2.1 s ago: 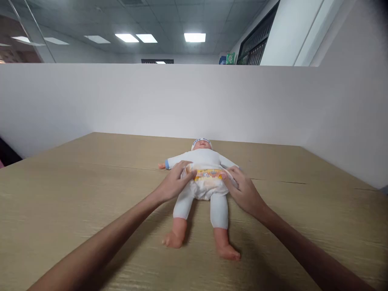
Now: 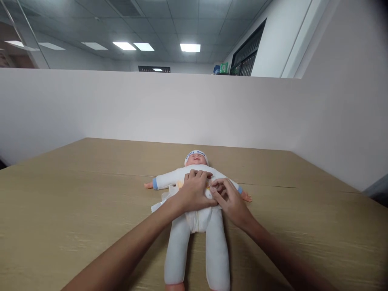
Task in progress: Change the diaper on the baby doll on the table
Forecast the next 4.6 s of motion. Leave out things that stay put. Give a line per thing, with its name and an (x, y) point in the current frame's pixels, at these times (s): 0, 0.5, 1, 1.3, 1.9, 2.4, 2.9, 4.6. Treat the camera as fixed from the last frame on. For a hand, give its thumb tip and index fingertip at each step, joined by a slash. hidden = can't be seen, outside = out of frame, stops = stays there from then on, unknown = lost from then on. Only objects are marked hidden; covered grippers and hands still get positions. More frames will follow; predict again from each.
white diaper with orange print: (199, 213) (197, 204) (189, 211) (189, 210) (193, 210) (193, 208) (196, 206) (197, 210)
left hand: (217, 203)/(215, 180) (181, 189)/(183, 181) (165, 205)/(152, 211) (172, 181)/(163, 192) (185, 182)/(180, 187) (182, 224)/(185, 223) (194, 228)/(181, 226) (192, 219)/(192, 217)
right hand: (211, 188)/(211, 187) (220, 209)/(214, 186) (184, 188)/(192, 190) (182, 190)/(192, 191) (191, 180)/(197, 189) (208, 224)/(201, 225) (204, 227)/(208, 235) (204, 225)/(208, 231)

